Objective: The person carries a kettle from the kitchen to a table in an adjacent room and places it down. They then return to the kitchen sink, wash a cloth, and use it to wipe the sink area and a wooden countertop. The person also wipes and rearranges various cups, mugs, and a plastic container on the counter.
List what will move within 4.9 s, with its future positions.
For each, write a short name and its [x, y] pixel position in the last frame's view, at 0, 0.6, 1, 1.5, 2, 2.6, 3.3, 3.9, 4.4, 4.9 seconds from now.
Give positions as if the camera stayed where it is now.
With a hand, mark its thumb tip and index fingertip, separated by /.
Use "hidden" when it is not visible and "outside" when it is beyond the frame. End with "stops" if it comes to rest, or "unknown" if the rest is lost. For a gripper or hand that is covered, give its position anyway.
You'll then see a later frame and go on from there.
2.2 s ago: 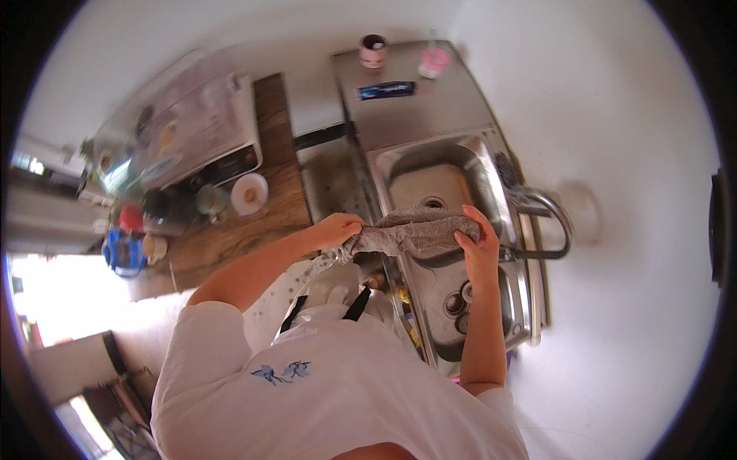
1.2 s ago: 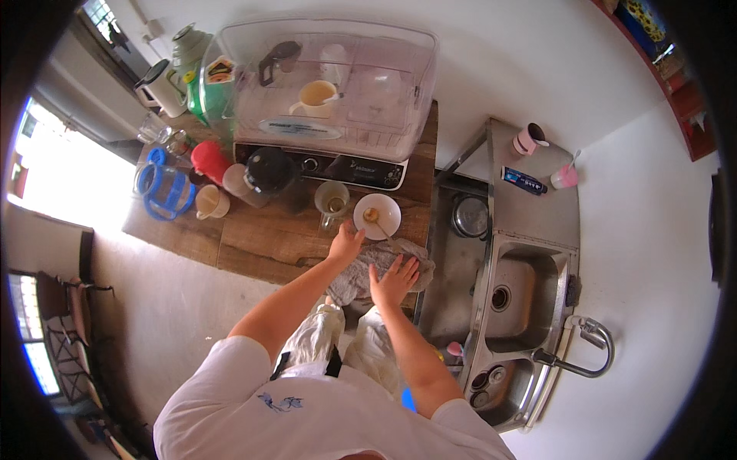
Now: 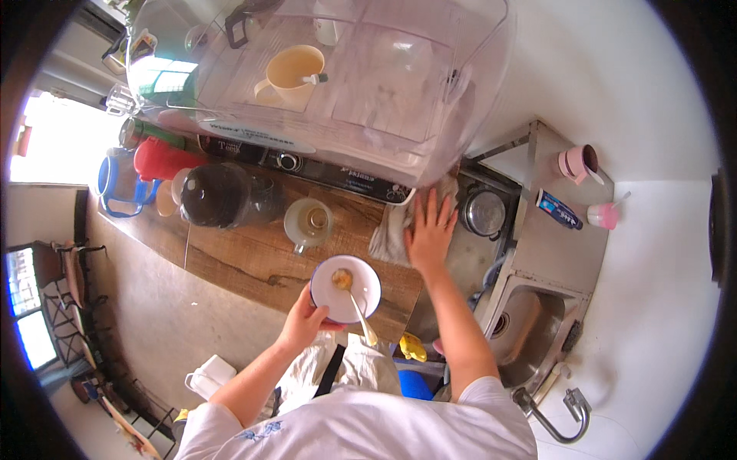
grey-brown cleaning cloth: [409, 228] [325, 279] [323, 294] [328, 290] [302, 261] [260, 272] [245, 276] [117, 275] [200, 251] [231, 242]
white bowl with a spoon: [346, 289] [384, 242] [389, 236] stops
frosted glass mug: [307, 223] [307, 223] [307, 223] [307, 223] [336, 220] [334, 223] [314, 227] stops
large dark bottle with black lid: [227, 195] [227, 195] [227, 195] [227, 195] [227, 195] [227, 195] [227, 195] [238, 258] [232, 268] [239, 285]
left hand: [326, 307]/[322, 278] [363, 258]/[357, 230] [376, 252]/[367, 226] [351, 322]/[339, 291] [342, 238]/[331, 206] [287, 286]/[273, 258] [271, 292]/[265, 275] [196, 296]/[178, 262] [231, 213]/[238, 211] [255, 242]/[253, 247]
right hand: [407, 227]/[420, 196] [336, 313]/[331, 303] [375, 299]/[369, 295] [306, 247]/[305, 243] [343, 245]/[341, 259] [340, 245]/[340, 260] [264, 243]/[296, 205] [231, 266]/[257, 222] [237, 285]/[254, 235] [247, 304]/[262, 251]

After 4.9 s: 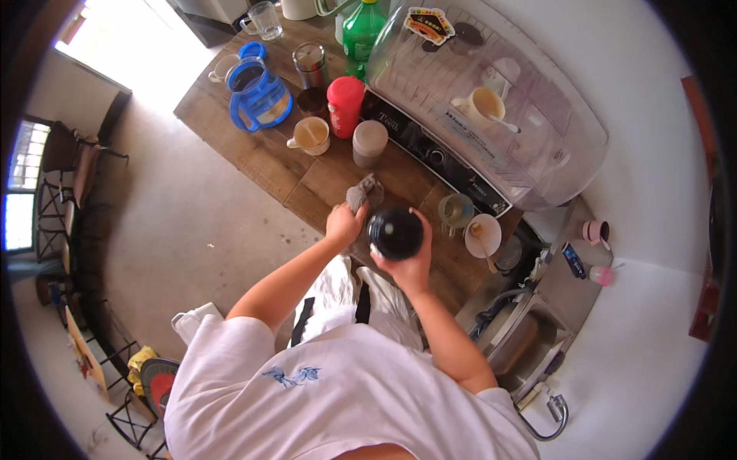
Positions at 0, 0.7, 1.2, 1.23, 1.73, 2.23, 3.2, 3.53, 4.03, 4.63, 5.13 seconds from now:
grey-brown cleaning cloth: [364, 198] [383, 203] [333, 208] [344, 212] [367, 217] [344, 228] [358, 157] [366, 209] [419, 266] [332, 192] [301, 146]
large dark bottle with black lid: [395, 233] [415, 253] [413, 178] [413, 177] [422, 159] stops
beige lidded tumbler: [370, 143] [370, 143] [370, 143] [370, 143] [370, 143] [367, 139] [293, 187] [323, 171] [383, 155] stops
cream mug with a toothbrush: [312, 136] [312, 136] [312, 136] [312, 136] [312, 136] [312, 136] [312, 136] [312, 136] [312, 136] [312, 136] [278, 159]
left hand: [369, 206]/[355, 210] [394, 236]/[407, 208] [352, 246]/[353, 215] [356, 253]/[361, 222] [372, 242]/[388, 226] [378, 168]/[358, 129] [301, 214]/[306, 173] [330, 199]/[334, 155] [383, 180]/[384, 140] [307, 161]/[293, 137] [266, 180]/[266, 174]
right hand: [375, 253]/[415, 214] [389, 284]/[450, 247] [400, 196]/[454, 181] [401, 193]/[455, 179] [411, 201]/[457, 191] [333, 256]/[337, 241] [358, 158]/[371, 143] [350, 232]/[360, 217] [409, 272]/[426, 266] [331, 219]/[336, 201] [317, 170]/[321, 161]

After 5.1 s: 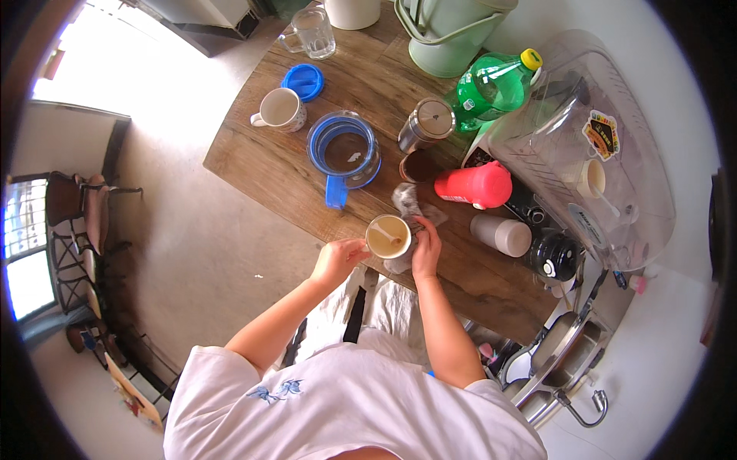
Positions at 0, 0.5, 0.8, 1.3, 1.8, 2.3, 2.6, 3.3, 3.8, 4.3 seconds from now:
grey-brown cleaning cloth: [412, 219] [397, 259] [425, 228] [472, 287] [565, 209] [486, 195] [461, 140] [473, 205] [486, 284] [521, 326]
cream mug with a toothbrush: [388, 237] [382, 223] [377, 216] [372, 201] stops
red flask: [476, 185] [476, 185] [476, 185] [476, 185] [470, 184] [438, 226] [414, 261] [419, 230] [474, 196] [468, 192]
left hand: [368, 254]/[365, 245] [363, 247]/[360, 241] [359, 235]/[356, 228] [363, 228]/[354, 219] [463, 207]/[462, 163] [431, 241]/[438, 201] [412, 271]/[417, 234] [423, 251]/[423, 211] [471, 217]/[470, 178] [465, 216]/[461, 174]
right hand: [418, 231]/[418, 218] [416, 240]/[413, 235] [397, 239]/[405, 218] [447, 295]/[448, 285] [497, 195]/[502, 173] [472, 176]/[480, 162] [435, 162]/[436, 138] [441, 211]/[446, 197] [449, 298]/[453, 290] [494, 296]/[515, 275]

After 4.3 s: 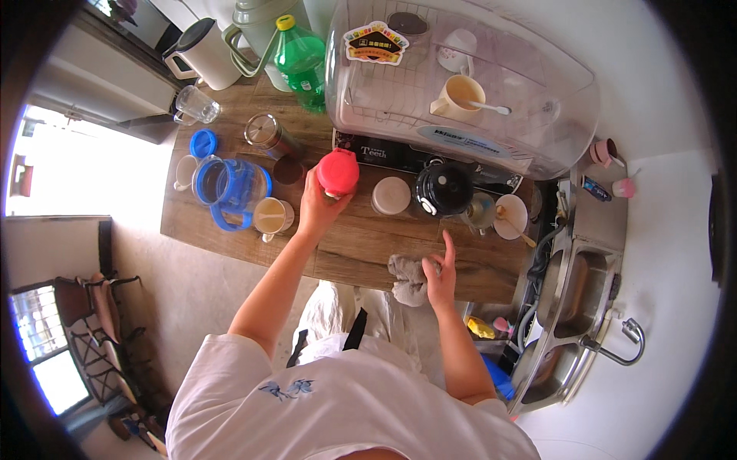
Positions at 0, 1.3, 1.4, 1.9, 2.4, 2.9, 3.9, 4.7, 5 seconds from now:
grey-brown cleaning cloth: [409, 279] [385, 252] [385, 252] [385, 252] [440, 61] [591, 109] [460, 9] [595, 101] [585, 134]
large dark bottle with black lid: [444, 187] [418, 201] [411, 210] [404, 216] [399, 211] stops
beige lidded tumbler: [391, 195] [367, 219] [360, 228] [350, 234] [350, 234] [350, 234] [350, 234] hidden hidden
red flask: [337, 174] [331, 210] [324, 216] [319, 228] [315, 222] stops
left hand: [351, 196]/[326, 161] [348, 230]/[330, 195] [342, 235]/[323, 201] [339, 239]/[313, 203] [324, 235]/[308, 202] [261, 194]/[263, 166] [471, 1]/outside [593, 113]/[587, 97] [560, 168]/[561, 152]
right hand: [423, 263]/[442, 235] [394, 231]/[407, 210] [388, 237]/[406, 211] [412, 238]/[425, 223] [431, 84]/[448, 70] [569, 97]/[582, 86] outside/[478, 5] [588, 123]/[576, 109] [572, 175]/[553, 159]

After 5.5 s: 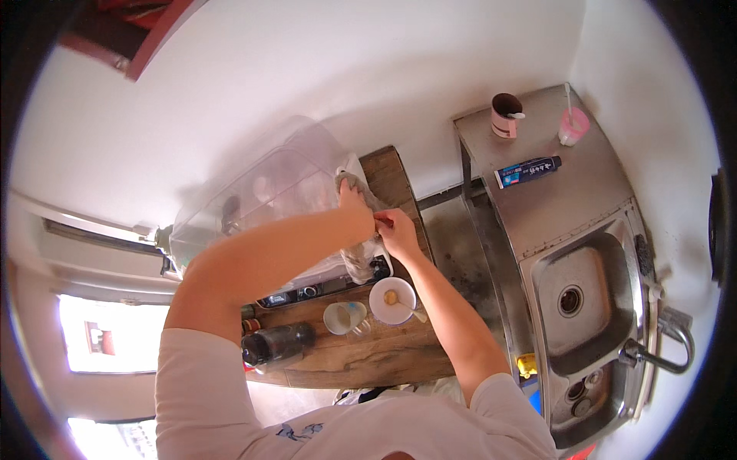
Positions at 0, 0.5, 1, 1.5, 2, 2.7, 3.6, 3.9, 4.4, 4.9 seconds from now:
grey-brown cleaning cloth: [357, 219] [352, 218] [352, 168] [373, 236] [361, 189] [251, 229] [178, 268] [169, 267] [187, 254] [245, 235]
green soda bottle with yellow cap: [192, 275] [192, 275] [192, 275] [192, 275] [192, 275] [192, 275] [207, 283] [217, 270] [201, 289] [198, 293]
left hand: [357, 231]/[355, 214] [343, 218]/[341, 201] [367, 192]/[362, 180] [363, 234]/[364, 220] [344, 212]/[349, 200] [278, 245]/[252, 213] [188, 267]/[177, 258] [200, 258]/[190, 247] [185, 285]/[180, 276] [185, 296]/[176, 285]
right hand: [373, 223]/[373, 213] [385, 212]/[369, 210] [368, 199]/[370, 193] [385, 249]/[387, 236] [359, 231]/[364, 218] [291, 263]/[271, 237] [212, 259]/[188, 256] [200, 278]/[184, 261] [206, 261]/[203, 247] [256, 245]/[260, 233]

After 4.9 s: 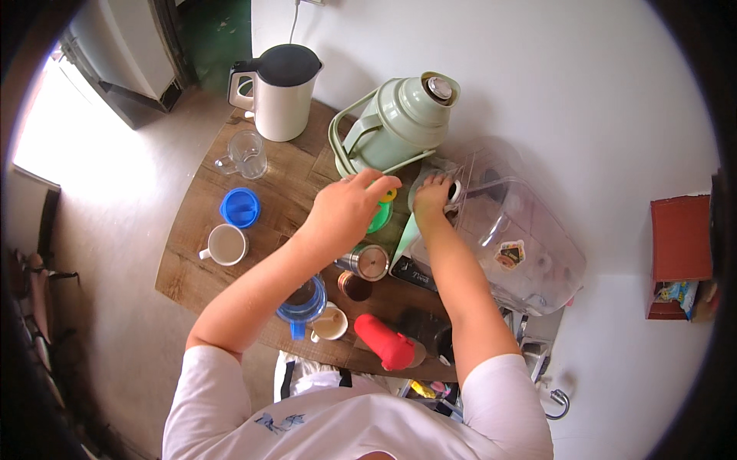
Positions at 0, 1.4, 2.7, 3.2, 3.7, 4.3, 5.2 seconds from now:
grey-brown cleaning cloth: [431, 182] [481, 260] [413, 279] [436, 285] [406, 276] [431, 316] [434, 325]
frosted glass mug: [475, 326] [475, 326] [475, 326] [475, 326] [475, 326] [462, 319] [461, 348]
large dark bottle with black lid: [439, 340] [439, 340] [473, 366] [469, 370] [468, 369] [438, 365] [436, 368]
green soda bottle with yellow cap: [379, 210] [349, 200] stops
left hand: [375, 205]/[396, 182] [466, 288]/[450, 254] [417, 275]/[402, 269] [437, 296]/[445, 282] [410, 286]/[414, 271] [417, 341]/[430, 316] [438, 373]/[446, 347]
right hand: [421, 196]/[425, 186] [471, 285]/[469, 273] [464, 380]/[480, 355] [466, 388]/[477, 365] [466, 389]/[477, 361] [460, 337]/[461, 329] [473, 365]/[477, 356]

